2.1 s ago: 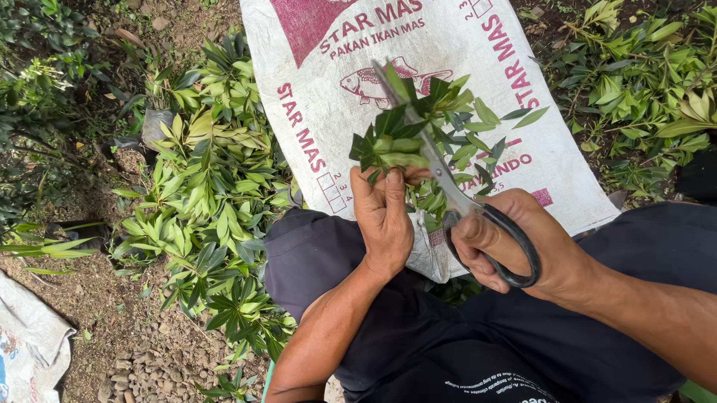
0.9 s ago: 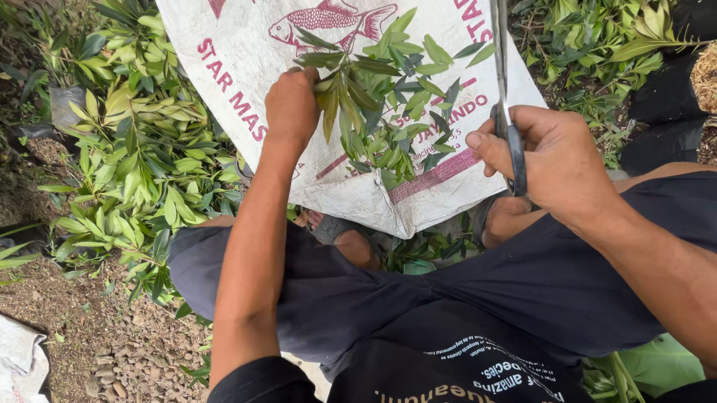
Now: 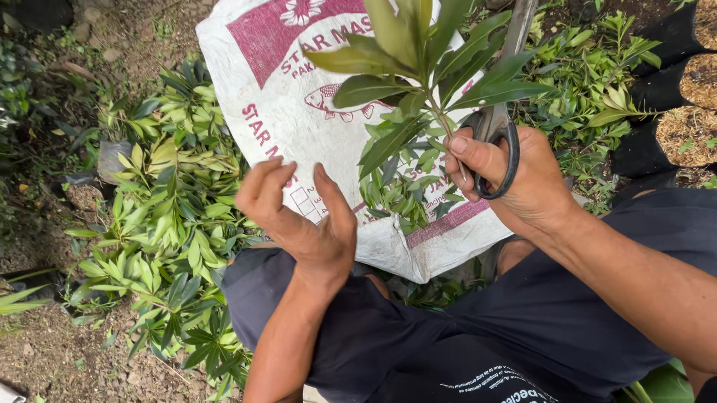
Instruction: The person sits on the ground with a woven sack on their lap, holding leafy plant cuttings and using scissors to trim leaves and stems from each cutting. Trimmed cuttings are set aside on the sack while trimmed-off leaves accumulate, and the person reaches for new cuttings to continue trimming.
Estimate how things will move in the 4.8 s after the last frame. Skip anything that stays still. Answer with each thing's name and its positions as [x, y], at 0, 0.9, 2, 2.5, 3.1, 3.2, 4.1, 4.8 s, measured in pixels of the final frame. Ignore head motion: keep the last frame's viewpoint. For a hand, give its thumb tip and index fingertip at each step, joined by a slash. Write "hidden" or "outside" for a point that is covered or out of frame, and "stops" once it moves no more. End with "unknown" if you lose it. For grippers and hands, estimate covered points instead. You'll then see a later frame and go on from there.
black-handled scissors: [499, 106] [408, 125] [393, 203] [408, 190] [380, 211] [378, 200] [464, 194] [440, 173]
cutting with yellow-green leaves: [426, 84] [333, 128] [329, 132] [338, 135] [331, 126] [336, 125] [349, 150] [341, 143]
left hand: [333, 164]/[314, 154] [356, 174]/[367, 164] [357, 181]/[362, 179] [353, 182]/[358, 180] [346, 184]/[356, 192] [351, 187]/[360, 193] [306, 195]/[312, 173] [340, 183]/[344, 181]
right hand: [458, 148]/[452, 152] [376, 186]/[373, 174] [388, 245]/[387, 236] [402, 222]/[405, 227] [369, 243]/[372, 224] [370, 232]/[377, 226] [469, 226]/[476, 222] [426, 208]/[474, 165]

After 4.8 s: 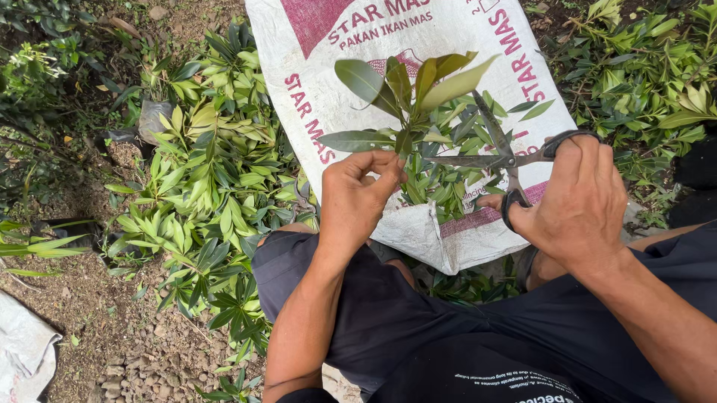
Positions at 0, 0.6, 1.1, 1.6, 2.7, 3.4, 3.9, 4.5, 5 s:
black-handled scissors: [507, 161] [519, 149] [472, 166] [465, 163] [439, 204] [450, 246] [527, 194] [621, 229] [608, 218]
cutting with yellow-green leaves: [403, 118] [378, 125] [409, 125] [412, 126] [364, 166] [423, 117] hidden hidden hidden
left hand: [396, 162]/[400, 159] [376, 157]/[374, 160] [410, 161]/[406, 170] [401, 162]/[391, 165] [411, 163]/[402, 164] [449, 146]/[440, 135] [502, 201]/[496, 175] [249, 235]/[216, 242] [253, 186]/[212, 183]
right hand: [484, 198]/[551, 156] [496, 197]/[541, 178] [467, 198]/[510, 185] [460, 204]/[506, 184] [437, 232]/[423, 240] [439, 249]/[441, 279] [553, 209]/[505, 239] [653, 213]/[634, 237] [629, 221]/[620, 229]

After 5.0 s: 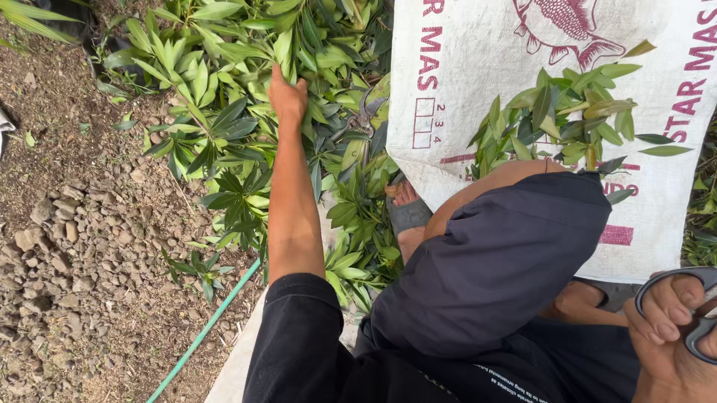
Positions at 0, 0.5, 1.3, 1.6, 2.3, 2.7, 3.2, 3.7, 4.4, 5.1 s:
black-handled scissors: [692, 308] [701, 272] outside outside outside outside outside [591, 224] [690, 213] outside
cutting with light and dark green leaves: hidden hidden [496, 114] outside [703, 121] [678, 190] [663, 186] [577, 84] [617, 127] outside
branched cutting with broad green leaves: [289, 50] [397, 158] [399, 120] stops
left hand: [315, 68]/[267, 38] [366, 228]/[354, 182] [431, 47]/[407, 74] outside outside [634, 182]/[674, 174] [648, 202]/[671, 189] [605, 107]/[630, 80] [613, 174]/[661, 158] [615, 158]/[623, 137]
right hand: outside/[694, 322] [707, 293]/[657, 310] outside outside outside/[712, 247] [687, 260]/[696, 239] [714, 234]/outside [567, 246]/[559, 254] [641, 219]/[619, 240] outside/[679, 228]

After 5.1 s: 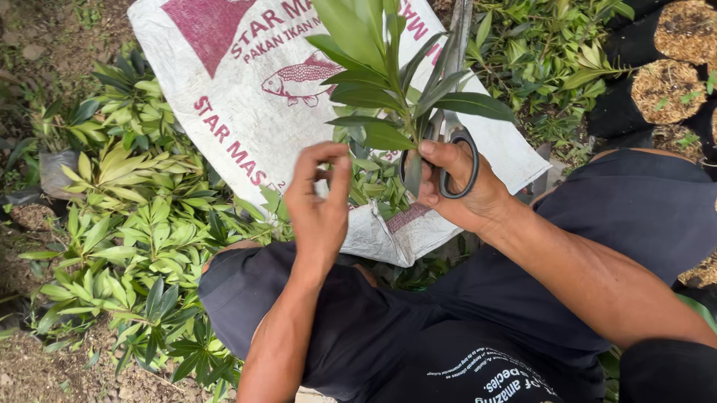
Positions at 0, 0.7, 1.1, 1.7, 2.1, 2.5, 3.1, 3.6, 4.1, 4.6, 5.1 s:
black-handled scissors: [446, 118] [400, 142] [382, 205] [391, 193] [374, 175] [368, 176] [378, 181] [382, 205] [380, 208] [378, 209] [380, 203]
cutting with light and dark green leaves: [398, 95] [312, 127] [285, 130] [284, 131] [275, 113] [285, 111] [278, 112] [265, 120] [261, 140] [300, 135] [280, 143]
left hand: [343, 161]/[335, 147] [331, 161]/[329, 141] [314, 165]/[316, 152] [322, 157]/[326, 151] [316, 158]/[307, 152] [328, 156]/[320, 155] [296, 151]/[303, 143] [280, 154]/[271, 137] [276, 153]/[266, 137] [319, 162]/[286, 151] [303, 161]/[284, 141]
right hand: [428, 146]/[423, 167] [394, 170]/[387, 188] [382, 249]/[373, 223] [385, 225]/[397, 230] [369, 229]/[394, 175] [358, 220]/[400, 200] [376, 217]/[410, 209] [391, 241]/[379, 223] [385, 253]/[378, 221] [374, 242]/[367, 225] [382, 233]/[395, 239]

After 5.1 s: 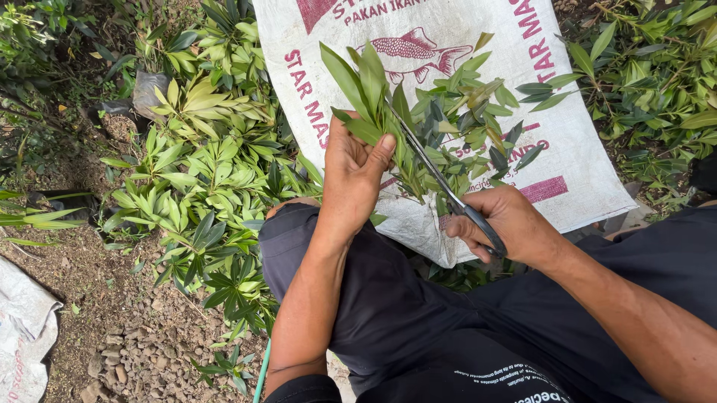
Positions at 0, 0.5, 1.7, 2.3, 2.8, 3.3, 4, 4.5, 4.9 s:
black-handled scissors: [450, 196] [478, 194] [463, 174] [479, 168] [474, 183] [681, 148] outside outside outside
cutting with light and dark green leaves: [375, 110] [414, 158] [315, 126] [361, 150] [400, 176] [433, 84] hidden hidden hidden
left hand: [393, 133]/[379, 109] [412, 182]/[423, 151] [339, 122]/[315, 131] [376, 150]/[363, 146] [397, 176]/[391, 163] [462, 106]/[453, 87] [551, 144]/[555, 119] [567, 81]/[576, 69] [525, 112]/[528, 109]
right hand: [445, 227]/[455, 236] [479, 229]/[489, 229] [448, 232]/[482, 201] [470, 222]/[506, 192] [474, 228]/[516, 224] [659, 179]/[620, 204] outside outside outside

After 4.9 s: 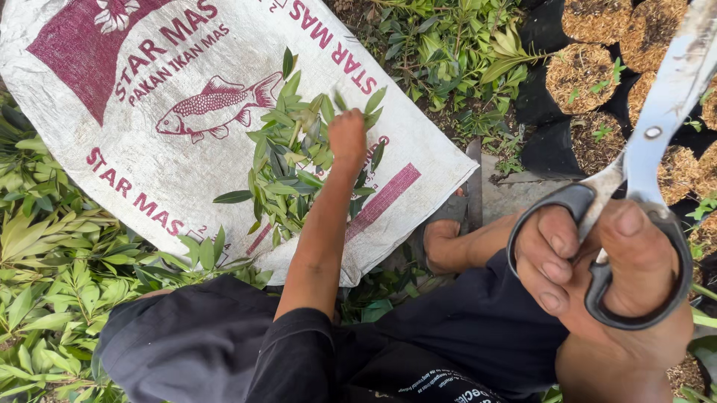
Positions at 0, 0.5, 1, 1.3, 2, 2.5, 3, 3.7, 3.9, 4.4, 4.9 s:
black-handled scissors: [639, 162] [454, 183] [407, 154] [441, 170] [437, 183] [378, 193] [285, 255] [312, 283] [320, 286] [321, 285] [309, 296]
white woven sack with fish print: [241, 129] [241, 129] [272, 178] [283, 159] [274, 144] [238, 160] stops
branched cutting with broad green leaves: [213, 257] [213, 257] [213, 257] [213, 257] [213, 257] [208, 277] [24, 333] [191, 226] [208, 224] [215, 218] [216, 206]
left hand: [357, 115]/[358, 111] [408, 228]/[387, 198] [380, 277]/[375, 269] outside [157, 332]/[145, 333] [186, 293]/[182, 279] [84, 341]/[85, 341] [236, 285]/[236, 285] [247, 275]/[247, 282] [263, 266]/[267, 270] [267, 284]/[269, 285]
right hand: [635, 213]/[572, 253] [437, 201]/[433, 219] [376, 167]/[391, 171] [412, 179]/[420, 187] [437, 194]/[453, 187] [357, 201]/[365, 200] [290, 305]/[292, 288] [317, 327]/[322, 307] [321, 329]/[329, 309] [321, 320]/[345, 320] [324, 329]/[333, 335]

